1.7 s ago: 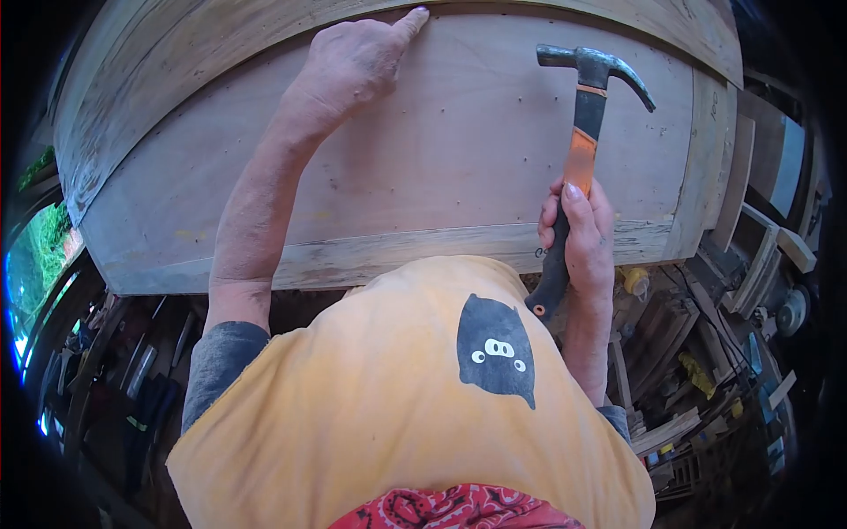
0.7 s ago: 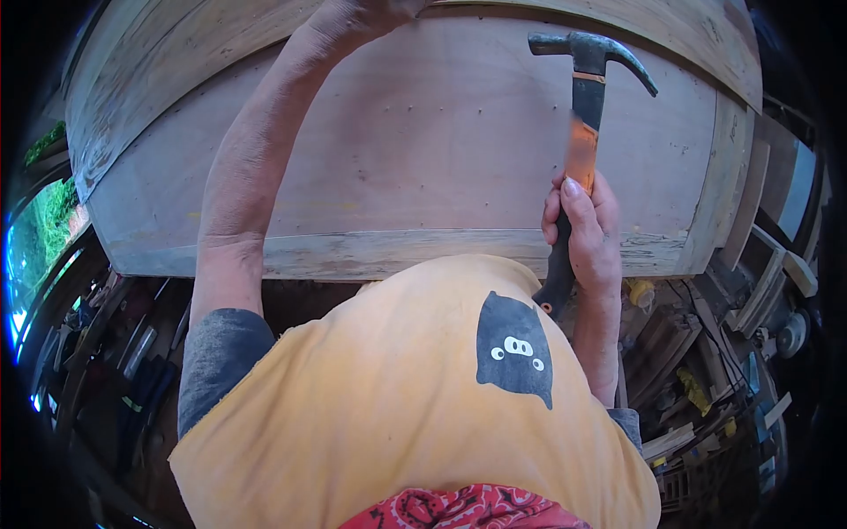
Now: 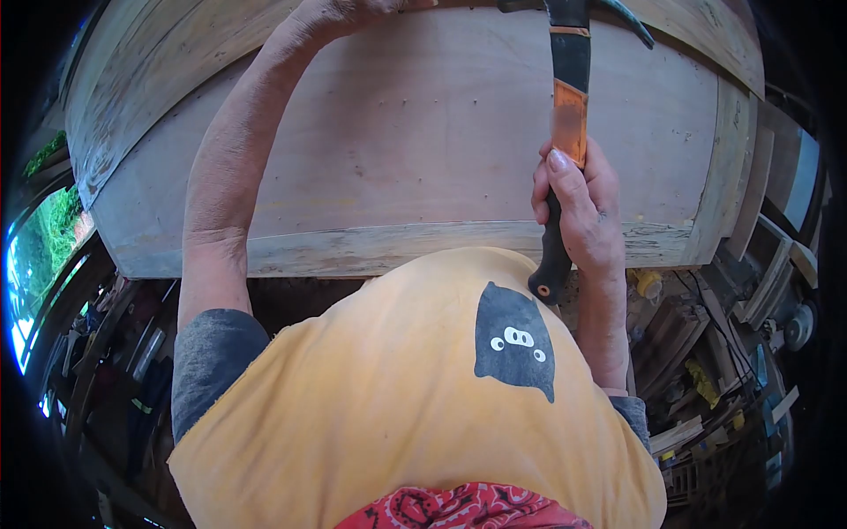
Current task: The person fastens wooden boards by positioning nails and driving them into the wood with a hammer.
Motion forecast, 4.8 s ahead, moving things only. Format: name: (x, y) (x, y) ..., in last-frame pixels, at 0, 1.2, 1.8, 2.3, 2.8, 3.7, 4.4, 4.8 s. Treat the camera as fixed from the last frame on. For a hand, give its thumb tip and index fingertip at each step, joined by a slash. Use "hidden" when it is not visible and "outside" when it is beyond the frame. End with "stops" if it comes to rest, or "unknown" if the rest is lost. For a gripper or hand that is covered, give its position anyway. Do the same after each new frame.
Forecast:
claw hammer with orange and black handle: (570, 112) (563, 69) (561, 74) (543, 45) (563, 38) (544, 119) (524, 69) (512, 66)
left hand: (429, 3)/outside (426, 2)/outside (414, 2)/(409, 1) (411, 1)/outside (409, 4)/(400, 4) outside/(365, 0) (390, 12)/(371, 1) (389, 12)/(372, 3)
right hand: (557, 150)/(545, 157) (540, 103)/(532, 111) (550, 114)/(535, 120) (538, 90)/(532, 104) (532, 82)/(534, 94) (537, 150)/(527, 165) (510, 102)/(497, 117) (494, 97)/(491, 117)

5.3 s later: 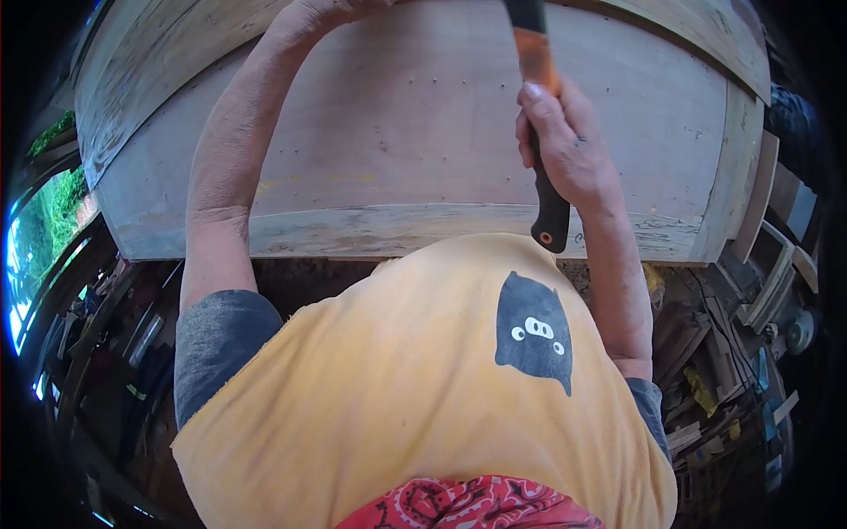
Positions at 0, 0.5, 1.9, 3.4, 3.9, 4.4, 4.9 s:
claw hammer with orange and black handle: (533, 56) (585, 53) (581, 37) (424, 24) (510, 28) (515, 2) (506, 67)
left hand: outside outside outside (322, 16)/(327, 30) (323, 20)/(327, 33) (326, 19)/(327, 33) (333, 20)/(334, 20)
right hand: (526, 86)/(525, 106) (573, 82)/(558, 101) (542, 68)/(536, 78) (430, 47)/(471, 66) (507, 61)/(518, 96) (500, 46)/(516, 74) (498, 80)/(531, 99)

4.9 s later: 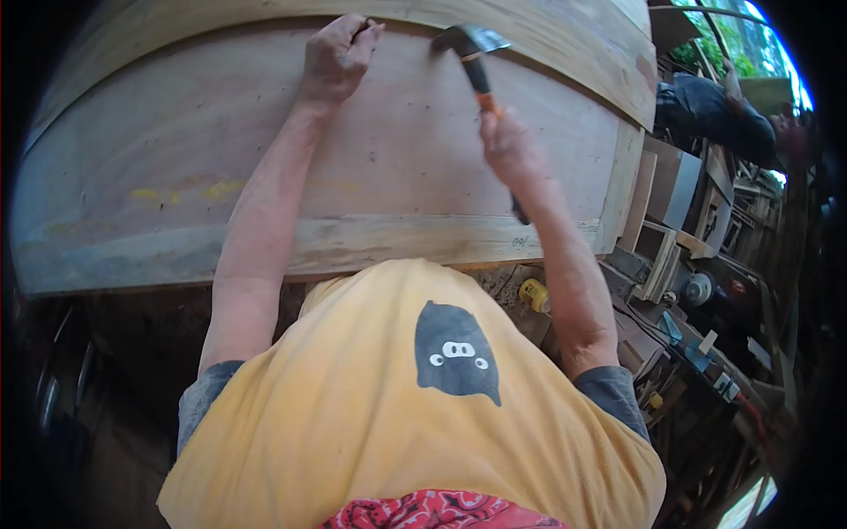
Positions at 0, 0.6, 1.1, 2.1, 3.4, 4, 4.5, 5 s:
claw hammer with orange and black handle: (488, 106) (529, 114) (525, 94) (473, 82) (538, 206) (568, 230) (584, 223) (624, 209)
thin dark metal nail punch: (367, 25) (367, 24) (352, 27) (344, 22) (359, 26) (561, 115) (563, 124) (563, 126)
left hand: (376, 30)/(372, 30) (379, 24)/(370, 32) (357, 15)/(357, 26) (341, 8)/(343, 29) (366, 11)/(361, 26) (570, 119)/(556, 115) (570, 130)/(558, 121) (565, 135)/(556, 125)
right hand: (485, 114)/(498, 131) (530, 121)/(532, 137) (522, 108)/(521, 131) (475, 87)/(491, 107) (528, 227)/(520, 223) (563, 248)/(551, 243) (579, 238)/(567, 238) (611, 219)/(603, 218)

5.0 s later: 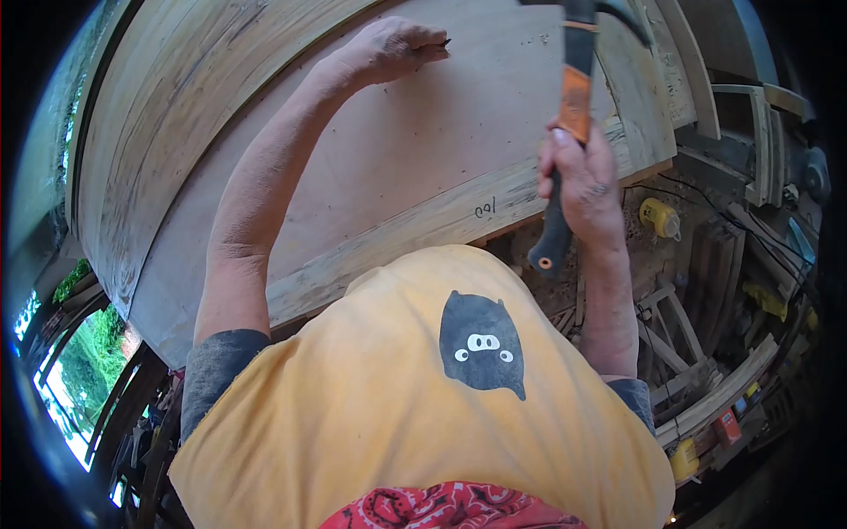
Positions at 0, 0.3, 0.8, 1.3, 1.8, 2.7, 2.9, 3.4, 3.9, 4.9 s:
claw hammer with orange and black handle: (574, 101) (592, 92) (561, 93) (536, 110) (571, 86) (542, 103) (530, 103) (532, 110) (552, 101) (552, 95)
thin dark metal nail punch: (437, 46) (436, 46) (430, 48) (436, 52) (433, 50) (422, 49) (427, 48) (430, 49) (415, 45) (419, 51)
left hand: (445, 54)/(431, 51) (444, 53)/(431, 50) (426, 60)/(427, 57) (434, 60)/(424, 61) (430, 59)/(418, 57) (431, 53)/(406, 52) (433, 56)/(412, 52) (436, 57)/(413, 51) (427, 46)/(407, 47) (427, 58)/(409, 53)
right hand: (552, 133)/(546, 136) (580, 123)/(570, 123) (546, 133)/(545, 136) (534, 154)/(533, 149) (547, 130)/(549, 122) (530, 145)/(529, 144) (518, 148)/(519, 145) (526, 150)/(529, 147) (542, 145)/(543, 142) (535, 145)/(541, 134)

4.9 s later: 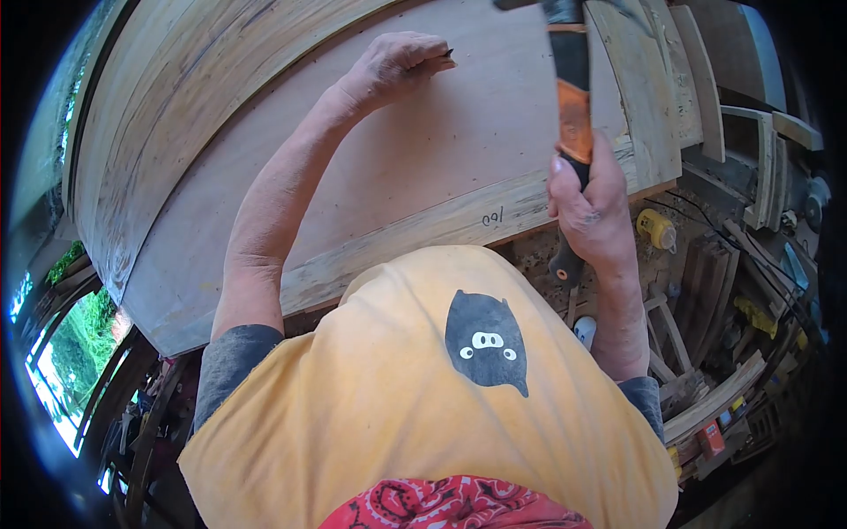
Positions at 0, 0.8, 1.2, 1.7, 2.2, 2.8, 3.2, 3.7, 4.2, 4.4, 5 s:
claw hammer with orange and black handle: (574, 116) (552, 137) (540, 156) (526, 142) (551, 129) (542, 141) (518, 140) (509, 143) (523, 148) (515, 164) (545, 208)
thin dark metal nail punch: (441, 56) (420, 47) (419, 66) (427, 69) (422, 68) (411, 71) (411, 75) (409, 72) (373, 76) (292, 81) (451, 111)
left hand: (449, 63)/(431, 57) (430, 50)/(411, 52) (427, 74)/(400, 69) (429, 76)/(410, 68) (427, 78)/(412, 71) (418, 76)/(399, 75) (418, 80)/(400, 75) (415, 82)/(400, 76) (382, 73)/(374, 75) (301, 72)/(305, 75) (458, 120)/(439, 116)
right hand: (553, 165)/(559, 154) (539, 180)/(545, 174) (525, 195)/(527, 192) (518, 184)/(519, 177) (531, 173)/(530, 162) (523, 186)/(526, 180) (507, 183)/(514, 167) (508, 182)/(516, 165) (512, 187)/(524, 174) (498, 193)/(501, 195) (538, 231)/(531, 236)

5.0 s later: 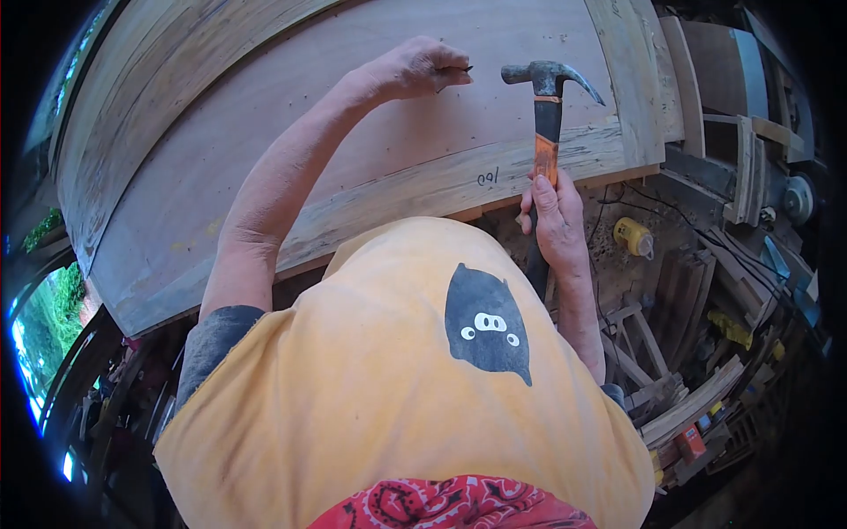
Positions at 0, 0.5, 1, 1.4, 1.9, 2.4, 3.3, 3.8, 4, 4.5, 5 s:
claw hammer with orange and black handle: (545, 156) (571, 140) (531, 149) (532, 152) (546, 147) (557, 140) (565, 152) (587, 158) (553, 154) (562, 152) (583, 152)
thin dark metal nail punch: (459, 69) (460, 76) (455, 79) (455, 78) (445, 76) (442, 80) (471, 84) (487, 79) (486, 80) (486, 80) (473, 76)
left hand: (465, 77)/(448, 73) (462, 86)/(447, 78) (459, 88)/(445, 80) (456, 84)/(443, 78) (450, 84)/(435, 79) (447, 89)/(432, 83) (480, 86)/(465, 83) (489, 86)/(478, 81) (488, 88)/(477, 81) (486, 88)/(474, 81) (485, 80)/(469, 78)
right hand: (539, 175)/(530, 186) (560, 157)/(540, 165) (525, 166)/(518, 183) (528, 168)/(522, 180) (544, 165)/(530, 179) (549, 162)/(540, 177) (564, 169)/(544, 184) (590, 176)/(562, 188) (565, 167)/(543, 186) (568, 170)/(550, 187) (586, 165)/(562, 180)

